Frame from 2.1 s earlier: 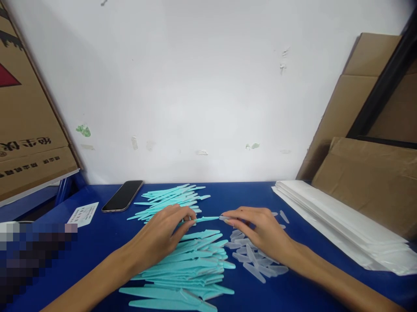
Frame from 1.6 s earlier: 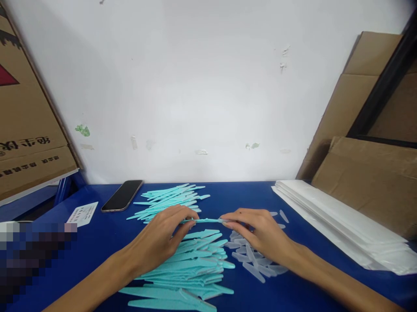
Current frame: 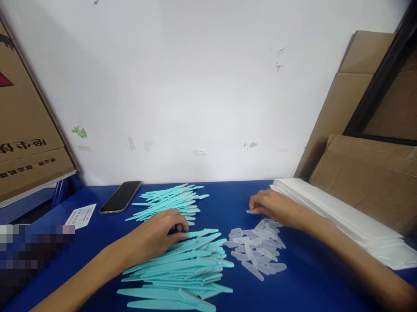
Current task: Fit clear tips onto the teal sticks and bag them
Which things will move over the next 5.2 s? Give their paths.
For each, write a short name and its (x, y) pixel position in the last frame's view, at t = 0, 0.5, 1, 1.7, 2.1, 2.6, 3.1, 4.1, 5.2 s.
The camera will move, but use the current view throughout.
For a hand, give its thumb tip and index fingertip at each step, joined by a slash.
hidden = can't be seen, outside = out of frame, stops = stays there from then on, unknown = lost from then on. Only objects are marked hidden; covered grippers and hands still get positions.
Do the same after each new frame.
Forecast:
teal plastic stick: (189, 235) (188, 232) (191, 218) (195, 223) (195, 222) (195, 229) (161, 203) hidden hidden
clear plastic tip: (252, 211) (233, 216) (227, 216) (225, 217) (225, 216) (215, 227) hidden hidden hidden
teal plastic stick: hidden hidden (190, 232) (190, 232) (190, 232) (190, 232) (190, 232) (189, 230) (188, 215)
clear plastic tip: hidden hidden hidden hidden hidden hidden hidden (270, 214) (231, 214)
left hand: (189, 235)/(187, 235) (188, 230)/(180, 236) (190, 217)/(188, 224) (193, 222)/(192, 227) (194, 222)/(191, 228) (197, 226)/(199, 233) (171, 201)/(170, 202) (187, 229)/(186, 233) (183, 215)/(189, 215)
right hand: (252, 209)/(255, 213) (236, 219)/(231, 217) (232, 215)/(226, 214) (230, 217)/(224, 215) (231, 215)/(225, 216) (225, 226)/(220, 226) (235, 209)/(229, 209) (276, 212)/(270, 212) (237, 219)/(226, 214)

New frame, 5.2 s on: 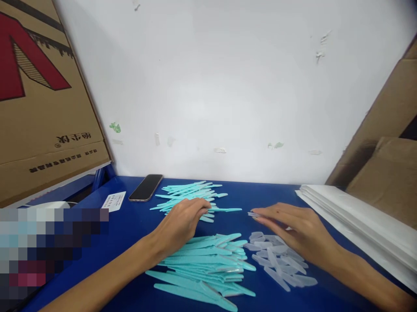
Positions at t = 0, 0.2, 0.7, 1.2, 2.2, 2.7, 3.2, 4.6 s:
teal plastic stick: (211, 210) (214, 209) (222, 214) (220, 221) (187, 196) hidden hidden hidden
clear plastic tip: (255, 214) (255, 216) (253, 218) (241, 226) hidden hidden hidden hidden
teal plastic stick: hidden hidden hidden hidden (198, 239) (200, 237) (202, 212) (224, 231)
clear plastic tip: hidden hidden hidden hidden (258, 233) (252, 231) (250, 228) (248, 231)
left hand: (204, 210)/(210, 211) (205, 207)/(212, 209) (209, 211)/(217, 212) (209, 219)/(225, 221) (196, 201)/(198, 201) (211, 240)/(206, 242) (209, 212)/(208, 218) (223, 233)/(238, 227)
right hand: (262, 221)/(250, 214) (262, 219)/(250, 213) (259, 223)/(248, 217) (249, 230)/(241, 225) (259, 233)/(256, 232) (257, 228)/(256, 230) (262, 227)/(250, 229) (249, 237)/(243, 230)

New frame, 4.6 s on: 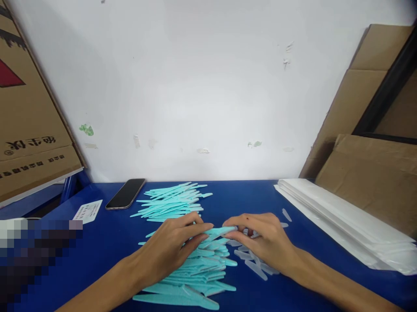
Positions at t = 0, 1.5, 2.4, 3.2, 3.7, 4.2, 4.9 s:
teal plastic stick: (206, 232) (175, 212) hidden hidden hidden hidden hidden
teal plastic stick: hidden (182, 242) (183, 242) (178, 217) (195, 225) (196, 229) (200, 230)
clear plastic tip: hidden hidden (245, 228) (240, 216) (227, 224) (219, 230) (217, 231)
left hand: (204, 235)/(219, 226) (179, 219)/(183, 215) (188, 241)/(185, 240) (187, 217)/(190, 222) (199, 226)/(204, 233) (204, 233)/(214, 231) (205, 233)/(214, 234)
right hand: (228, 236)/(223, 230) (242, 219)/(231, 217) (248, 226)/(247, 229) (244, 214)/(242, 218) (233, 226)/(223, 223) (229, 235)/(219, 231) (226, 237)/(215, 228)

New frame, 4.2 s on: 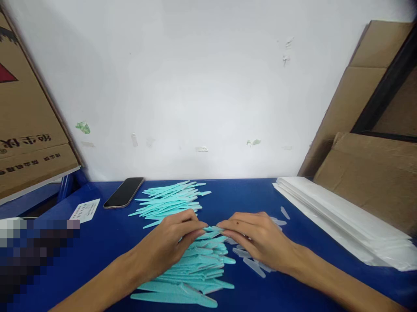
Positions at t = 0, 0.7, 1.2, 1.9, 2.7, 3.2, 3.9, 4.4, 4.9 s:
teal plastic stick: (195, 228) (198, 228) (167, 200) hidden hidden hidden hidden hidden hidden
teal plastic stick: hidden hidden (178, 239) (178, 239) (180, 234) (183, 214) (195, 216) (198, 220) (199, 225)
clear plastic tip: hidden hidden hidden hidden (257, 220) (243, 202) (235, 214) (229, 219) (218, 227)
left hand: (203, 231)/(213, 230) (203, 232)/(212, 232) (175, 200)/(177, 200) (180, 208)/(181, 206) (194, 231)/(185, 238) (189, 216)/(190, 218) (192, 219)/(204, 214) (195, 223)/(207, 218) (201, 233)/(216, 223)
right hand: (227, 234)/(217, 229) (224, 235)/(213, 227) (237, 210)/(243, 210) (237, 212)/(244, 215) (261, 220)/(262, 222) (249, 208)/(243, 210) (238, 214)/(231, 212) (233, 223)/(220, 215) (231, 232)/(215, 224)

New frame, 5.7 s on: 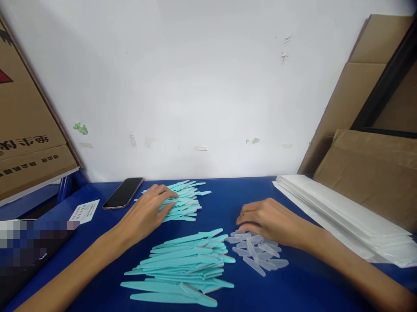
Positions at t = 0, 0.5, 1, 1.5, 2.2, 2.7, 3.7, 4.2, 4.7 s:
teal plastic stick: (194, 237) (193, 234) (193, 219) (197, 215) (198, 222) (190, 206) hidden hidden hidden
clear plastic tip: hidden (234, 230) (234, 224) (230, 217) (223, 224) (212, 205) hidden hidden hidden
teal plastic stick: hidden hidden (185, 237) (185, 237) (185, 237) (185, 237) (186, 236) (189, 220) (190, 219)
clear plastic tip: hidden hidden hidden hidden hidden hidden (234, 232) (234, 227) (234, 218)
left hand: (177, 203)/(179, 200) (193, 234)/(188, 238) (189, 217)/(189, 222) (187, 213)/(190, 216) (193, 219)/(201, 225) (184, 205)/(191, 206) (189, 238)/(186, 237) (190, 221)/(189, 223) (191, 220)/(194, 221)
right hand: (239, 229)/(238, 230) (235, 227)/(236, 233) (240, 223)/(232, 226) (233, 220)/(226, 218) (235, 224)/(217, 221) (230, 219)/(219, 207) (231, 238)/(231, 237) (231, 229)/(231, 233) (234, 216)/(234, 221)

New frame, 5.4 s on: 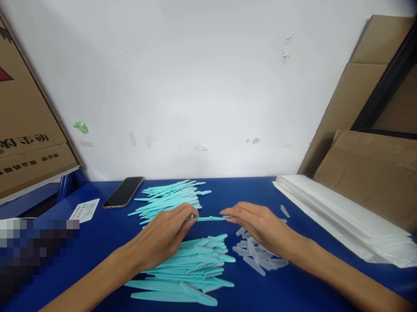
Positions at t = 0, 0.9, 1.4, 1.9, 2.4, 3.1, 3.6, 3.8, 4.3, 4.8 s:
teal plastic stick: (197, 219) (194, 209) (165, 196) hidden hidden hidden hidden hidden hidden hidden
clear plastic tip: (226, 217) (215, 206) hidden hidden hidden hidden hidden hidden hidden hidden
teal plastic stick: hidden hidden hidden (181, 244) (181, 227) (193, 220) (195, 228) (195, 218) (164, 199) hidden
clear plastic tip: hidden hidden (241, 231) (239, 228) (235, 218) (225, 218) (216, 227) (216, 217) hidden hidden
left hand: (194, 219)/(198, 222) (190, 212)/(195, 210) (172, 200)/(174, 197) (195, 249)/(190, 246) (193, 223)/(188, 232) (195, 220)/(205, 218) (204, 232)/(217, 226) (198, 220)/(208, 213) (173, 197)/(174, 192) (188, 246)/(184, 245)
right hand: (232, 222)/(220, 214) (231, 222)/(221, 210) (240, 233)/(239, 232) (237, 226)/(238, 230) (238, 215)/(234, 220) (228, 222)/(219, 218) (232, 231)/(211, 225) (226, 230)/(212, 213) (233, 225)/(229, 225) (258, 225)/(258, 222)

